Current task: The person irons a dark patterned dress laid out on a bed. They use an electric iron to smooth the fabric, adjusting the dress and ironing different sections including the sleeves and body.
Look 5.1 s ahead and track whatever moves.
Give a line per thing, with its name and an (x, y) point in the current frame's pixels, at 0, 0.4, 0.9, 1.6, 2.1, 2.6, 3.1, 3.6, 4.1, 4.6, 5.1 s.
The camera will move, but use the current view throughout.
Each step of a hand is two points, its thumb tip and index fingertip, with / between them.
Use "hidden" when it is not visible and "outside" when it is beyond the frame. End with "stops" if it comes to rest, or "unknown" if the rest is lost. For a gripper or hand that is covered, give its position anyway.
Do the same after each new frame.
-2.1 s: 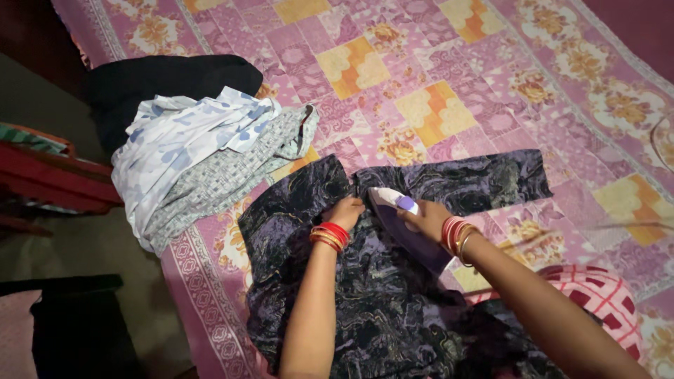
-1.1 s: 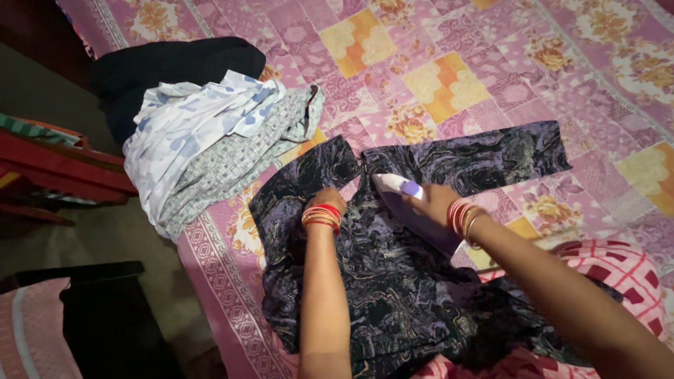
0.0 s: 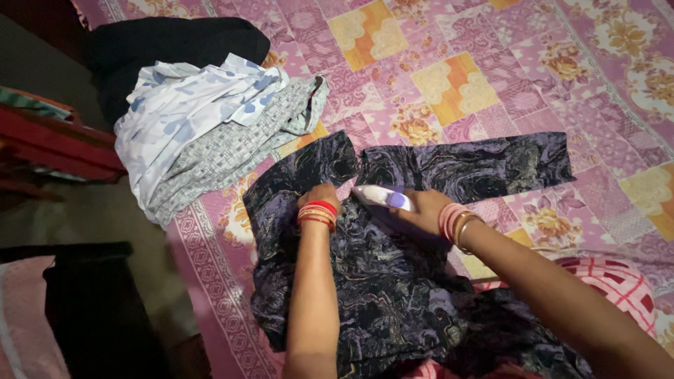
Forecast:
purple and white electric iron: (398, 208) (402, 216) (389, 211) (449, 252) (392, 193) (412, 208) (398, 177) (420, 195) (429, 199) (450, 189) (462, 185)
left hand: (338, 209)/(328, 198) (316, 210)/(312, 205) (331, 181)/(330, 179) (352, 194)/(351, 196) (375, 234)/(375, 227) (372, 202)/(364, 185) (379, 210)/(362, 180) (382, 209)/(361, 176) stops
right hand: (393, 212)/(398, 197) (399, 221)/(397, 203) (385, 218)/(390, 204) (448, 250)/(449, 244) (387, 181)/(399, 174) (404, 192)/(416, 188) (391, 157)/(409, 158) (416, 181)/(428, 179) (426, 188)/(432, 187) (444, 178)/(454, 173) (457, 173)/(470, 171)

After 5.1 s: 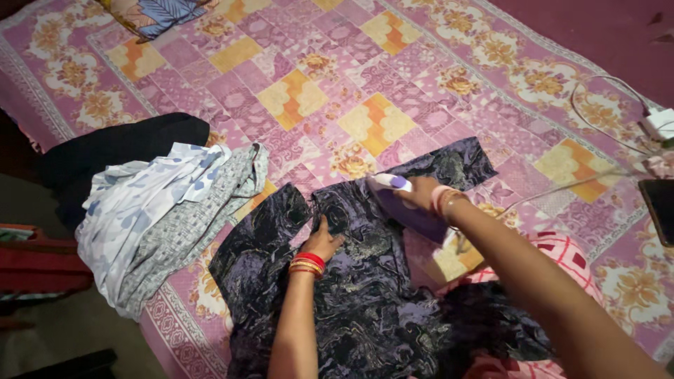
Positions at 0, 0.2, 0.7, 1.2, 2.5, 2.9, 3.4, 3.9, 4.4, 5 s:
purple and white electric iron: (405, 203) (415, 210) (420, 191) (425, 181) (485, 174) (479, 161) (500, 153) (552, 183) (543, 115) (542, 111)
dark marble-patterned dress: (345, 300) (346, 302) (338, 287) (336, 277) (338, 257) (338, 255) (336, 256) (342, 275) (345, 273) (344, 288)
left hand: (342, 239)/(319, 215) (343, 241)/(325, 217) (391, 218)/(372, 197) (391, 219)/(374, 196) (392, 217)/(377, 194) (391, 215)/(377, 191) (390, 217)/(375, 193) (395, 224)/(380, 202) (403, 247)/(384, 224) (404, 249)/(384, 227)
right hand: (397, 194)/(410, 189) (407, 198)/(416, 192) (413, 178)/(423, 179) (418, 166)/(428, 167) (480, 158)/(487, 163) (476, 145)/(487, 148) (496, 132)/(506, 143) (550, 164)/(566, 163) (547, 137)/(562, 123) (537, 138)/(551, 134)

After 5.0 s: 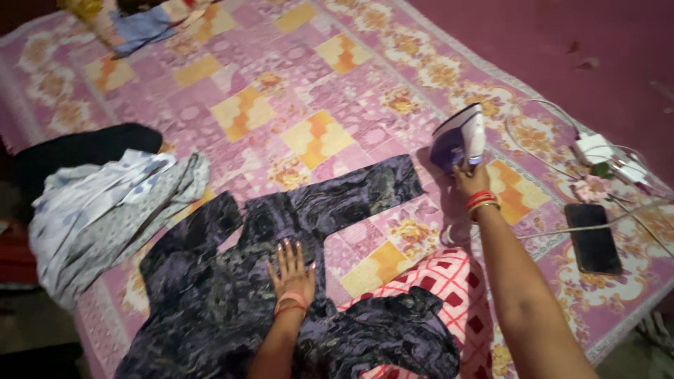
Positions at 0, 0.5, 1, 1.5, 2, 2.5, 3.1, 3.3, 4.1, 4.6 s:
dark marble-patterned dress: (244, 300) (249, 302) (255, 281) (255, 271) (257, 278) (251, 294) (257, 304) (254, 301) (209, 318) (229, 365)
black smartphone: (593, 238) (593, 238) (599, 236) (631, 236) (629, 236) (628, 234) hidden hidden hidden hidden
left hand: (313, 266)/(296, 243) (319, 269)/(303, 244) (315, 271)/(302, 245) (313, 269)/(300, 243) (313, 270)/(299, 244) (314, 271)/(300, 246) (317, 272)/(301, 248) (314, 272)/(301, 250) (293, 264)/(268, 244) outside
right hand: (453, 165)/(467, 162) (508, 202)/(518, 199) (578, 243)/(640, 236) (606, 239)/(673, 235) (606, 239)/outside (598, 234)/(671, 232) (334, 255)/(335, 247) (320, 243)/(320, 229) outside (291, 293)/(281, 277)

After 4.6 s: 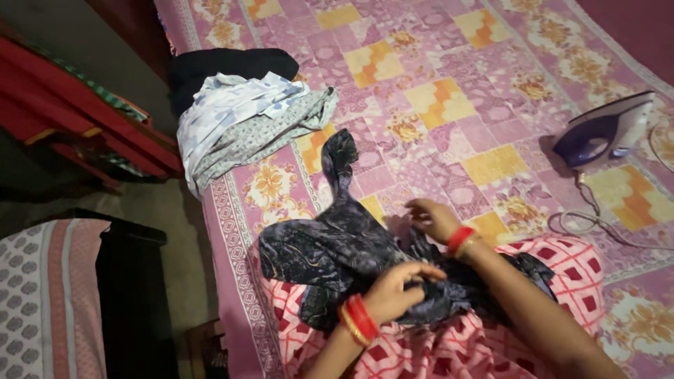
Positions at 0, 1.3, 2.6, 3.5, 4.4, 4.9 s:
dark marble-patterned dress: (358, 256) (424, 288) (441, 291) (405, 301) (338, 27) (358, 80)
left hand: (423, 295)/(443, 277) (402, 245)/(401, 218) (427, 222)/(417, 227) (305, 303)/(302, 292) (257, 2)/outside (317, 108)/(312, 107)
right hand: (413, 222)/(406, 206) (444, 230)/(443, 224) (452, 245)/(450, 225) (538, 311)/(525, 306) (380, 13)/(388, 13) (518, 48)/(521, 46)

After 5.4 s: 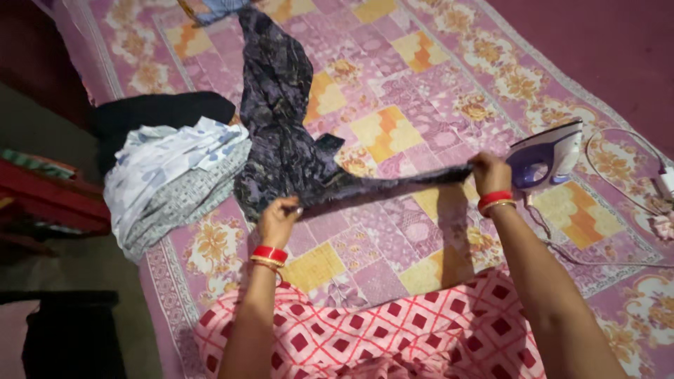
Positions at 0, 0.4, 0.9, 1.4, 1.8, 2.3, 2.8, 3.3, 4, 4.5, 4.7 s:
purple and white electric iron: (544, 157) (544, 157) (544, 157) (544, 157) (553, 141) (472, 188) (466, 180) (466, 192) (485, 196) (428, 176) (421, 172)
dark marble-patterned dress: (286, 153) (297, 157) (296, 168) (298, 166) (298, 154) (295, 153) (295, 144) (296, 147) (291, 148) (290, 148) (289, 155)
left hand: (302, 211)/(297, 203) (320, 239)/(322, 236) (306, 242)/(310, 242) (316, 242)/(314, 244) (329, 230)/(326, 228) (339, 238)/(334, 231) (344, 242)/(337, 231) (346, 243)/(338, 240) (343, 245)/(329, 244) stops
right hand: (474, 164)/(471, 159) (477, 191)/(473, 187) (486, 198)/(484, 195) (490, 197)/(489, 196) (548, 157)/(561, 152) (464, 187)/(486, 187) (463, 170)/(488, 176) (462, 183)/(486, 191) (478, 185)/(503, 195) (420, 173)/(443, 168) (417, 165)/(440, 162)

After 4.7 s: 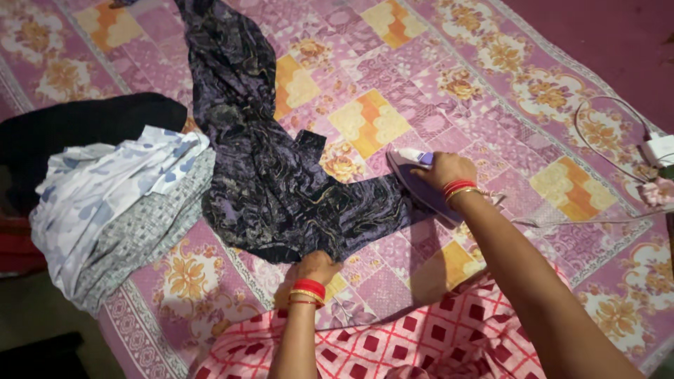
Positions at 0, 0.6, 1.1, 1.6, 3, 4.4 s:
purple and white electric iron: (423, 183) (425, 204) (403, 200) (364, 197) (348, 252) (335, 266)
dark marble-patterned dress: (263, 174) (269, 179) (271, 180) (269, 180) (265, 194) (251, 195)
left hand: (342, 266)/(330, 268) (342, 259)/(332, 260) (341, 257)/(330, 263) (340, 258)/(328, 261) (306, 296)/(291, 291) (289, 281)/(276, 272)
right hand: (412, 172)/(435, 165) (421, 207)/(436, 187) (400, 204)/(414, 186) (360, 200)/(373, 181) (349, 257)/(361, 231) (339, 271)/(344, 244)

